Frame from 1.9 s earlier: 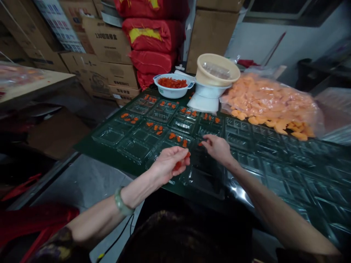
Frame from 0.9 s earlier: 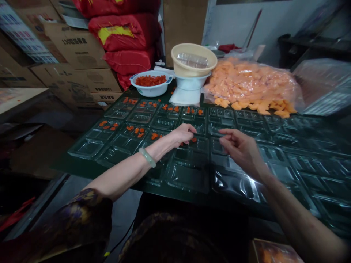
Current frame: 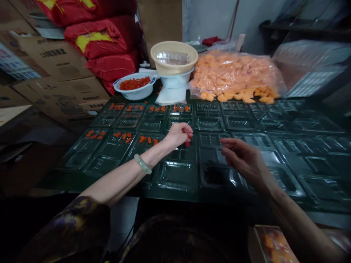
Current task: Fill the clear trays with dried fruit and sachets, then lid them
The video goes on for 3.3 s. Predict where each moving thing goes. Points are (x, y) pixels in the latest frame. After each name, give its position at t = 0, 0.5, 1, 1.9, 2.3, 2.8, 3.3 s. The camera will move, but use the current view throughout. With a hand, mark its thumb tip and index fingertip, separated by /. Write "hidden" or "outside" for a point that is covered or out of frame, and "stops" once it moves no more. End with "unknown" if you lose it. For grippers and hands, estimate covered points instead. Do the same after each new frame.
small handful of red dried fruit: (188, 137) (195, 134) hidden hidden hidden hidden hidden
left hand: (186, 140)/(192, 134) (203, 128)/(200, 129) (189, 132)/(192, 135) (178, 133)/(181, 135) (160, 140)/(162, 140) (141, 139)/(143, 140) (138, 135)/(141, 136)
right hand: (222, 149)/(220, 143) (231, 150)/(228, 145) (233, 153)/(230, 147) (207, 147)/(203, 146) (189, 144)/(189, 146) (188, 138)/(189, 140) (190, 143)/(190, 146)

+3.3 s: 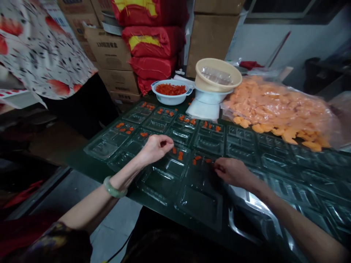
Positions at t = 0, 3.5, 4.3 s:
large handful of red-orange dried fruit: hidden (203, 116) (195, 118)
left hand: (172, 145)/(173, 146) (206, 112)/(205, 109) (196, 115)/(196, 111)

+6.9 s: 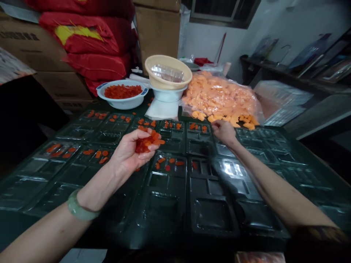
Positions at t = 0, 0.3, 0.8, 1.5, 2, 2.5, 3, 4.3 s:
large handful of red-orange dried fruit: (148, 142) (148, 142) (149, 144) (150, 145) (151, 145) (149, 144) (173, 140) (165, 137)
left hand: (149, 138)/(149, 132) (150, 139)/(149, 134) (150, 140)/(149, 135) (152, 142)/(151, 137) (153, 142)/(151, 137) (151, 142)/(150, 137) (177, 136)/(175, 131) (170, 126)/(173, 126)
right hand: (211, 128)/(210, 126) (207, 129)/(204, 127) (208, 128)/(207, 125) (214, 122)/(210, 123) (211, 125)/(207, 122) (219, 121)/(217, 119) (219, 120)/(215, 121) unknown

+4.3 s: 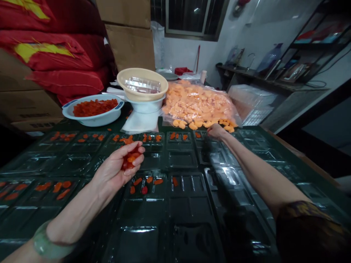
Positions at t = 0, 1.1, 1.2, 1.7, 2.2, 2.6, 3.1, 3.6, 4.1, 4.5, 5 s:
large handful of red-orange dried fruit: (131, 159) (130, 161) (130, 161) (129, 161) (127, 165) (128, 177) (97, 209) (86, 223) (140, 211) (158, 193) (156, 190)
left hand: (138, 146)/(140, 145) (139, 148)/(139, 150) (138, 148)/(139, 150) (137, 150)/(137, 150) (135, 152)/(136, 153) (137, 162)/(137, 165) (109, 187)/(107, 191) (98, 199)/(96, 204) (155, 208)/(156, 207) (174, 188)/(176, 190) (160, 170)/(161, 176)

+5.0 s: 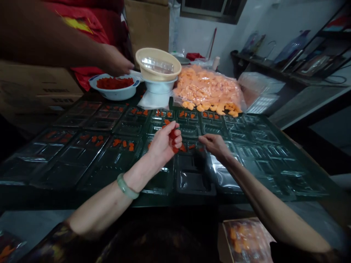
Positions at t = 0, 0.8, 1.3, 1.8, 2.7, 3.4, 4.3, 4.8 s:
large handful of red-orange dried fruit: (172, 136) (175, 140) (176, 140) (179, 141) (192, 142) (193, 142) (198, 125) (230, 106)
left hand: (176, 123)/(177, 127) (184, 127)/(183, 133) (181, 127)/(182, 132) (183, 127)/(184, 132) (196, 129)/(198, 134) (197, 128)/(200, 133) (201, 114)/(203, 117) (239, 106)/(237, 111)
right hand: (198, 138)/(201, 145) (200, 148)/(202, 149) (214, 141)/(213, 141) (219, 143)/(221, 146) (236, 141)/(234, 136) (227, 144)/(231, 151) (229, 106)/(227, 108) (234, 107)/(221, 113)

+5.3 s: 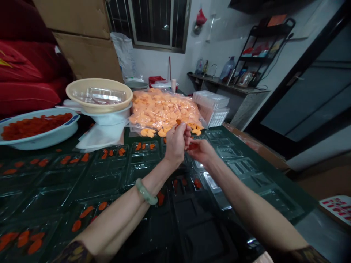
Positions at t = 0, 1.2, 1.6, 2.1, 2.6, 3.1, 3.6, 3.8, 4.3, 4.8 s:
large handful of red-orange dried fruit: (183, 131) (177, 146) (175, 147) (177, 151) (187, 155) (198, 158) (186, 150) (183, 148) (170, 146) hidden
left hand: (184, 125)/(190, 131) (179, 138)/(183, 142) (176, 141)/(181, 142) (182, 143)/(182, 151) (185, 145)/(184, 151) (197, 160)/(196, 160) (203, 149)/(203, 140) (190, 146)/(191, 138) (174, 144)/(176, 139) (178, 148)/(179, 141)
right hand: (190, 141)/(190, 138) (196, 131)/(196, 128) (204, 127)/(204, 131) (201, 135)/(204, 137) (197, 138)/(199, 138) (199, 146)/(196, 152) unknown

